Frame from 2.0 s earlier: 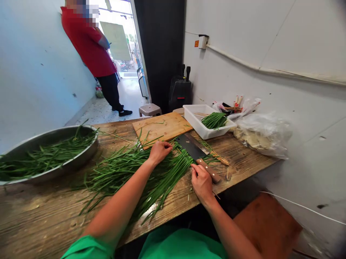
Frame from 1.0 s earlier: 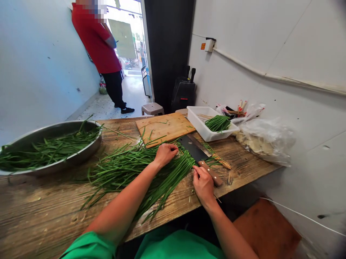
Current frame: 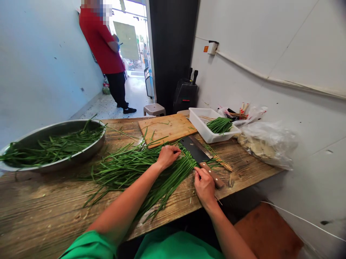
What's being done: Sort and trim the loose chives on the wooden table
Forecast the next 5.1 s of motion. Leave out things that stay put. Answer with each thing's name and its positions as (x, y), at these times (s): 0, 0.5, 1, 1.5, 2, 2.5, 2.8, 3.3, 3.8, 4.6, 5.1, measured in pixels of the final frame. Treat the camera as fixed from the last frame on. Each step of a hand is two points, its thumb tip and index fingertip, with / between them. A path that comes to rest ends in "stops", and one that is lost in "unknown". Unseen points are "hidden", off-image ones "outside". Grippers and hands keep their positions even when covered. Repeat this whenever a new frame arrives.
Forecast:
left hand: (180, 153)/(182, 153) (174, 155)/(174, 155) (178, 148)/(178, 149) (176, 156)/(178, 152) (173, 151)/(175, 150) (180, 151)/(180, 153) (180, 151)/(180, 153) (180, 152)/(181, 153) (171, 148)/(176, 147) (174, 148)/(175, 147) (170, 148)/(171, 148)

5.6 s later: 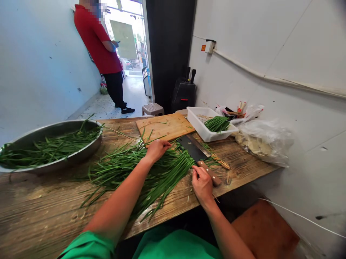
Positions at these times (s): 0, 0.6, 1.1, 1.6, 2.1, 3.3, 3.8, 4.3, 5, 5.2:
left hand: (169, 147)/(171, 147) (174, 145)/(175, 144) (175, 146)/(176, 145) (171, 153)/(176, 150) (174, 151)/(178, 151) (176, 151)/(179, 153) (172, 146)/(175, 146) (168, 151)/(169, 151) (174, 149)/(178, 148) (176, 147)/(177, 152)

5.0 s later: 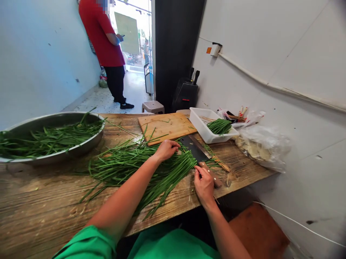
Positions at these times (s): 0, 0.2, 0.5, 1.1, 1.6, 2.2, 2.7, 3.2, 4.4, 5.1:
skewered bunch of green chives: (174, 174) (173, 174) (173, 174) (174, 173) (173, 174) (174, 174) (173, 174) (177, 168) (173, 178) (174, 177)
left hand: (177, 148)/(180, 148) (179, 146)/(179, 151) (180, 147)/(179, 149) (179, 148)/(181, 149) (178, 148)/(180, 149) (180, 149)/(182, 150) (171, 143)/(172, 144) (178, 150)/(179, 137) (136, 174)/(137, 170) (172, 156)/(172, 156)
right hand: (197, 171)/(193, 167) (197, 171)/(193, 167) (197, 171)/(193, 167) (198, 170)/(193, 167) (197, 171)/(193, 167) (197, 171)/(193, 167) (198, 171)/(194, 167) (204, 166)/(200, 161) (203, 175)/(198, 171) (201, 175)/(196, 171)

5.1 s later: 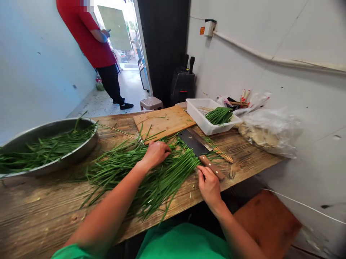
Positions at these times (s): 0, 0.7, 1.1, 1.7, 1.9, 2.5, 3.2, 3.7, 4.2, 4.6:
left hand: (170, 153)/(170, 153) (173, 147)/(175, 147) (178, 148)/(180, 149) (178, 146)/(179, 148) (178, 146)/(180, 148) (179, 147)/(181, 147) (176, 157)/(180, 151) (179, 149)/(181, 149) stops

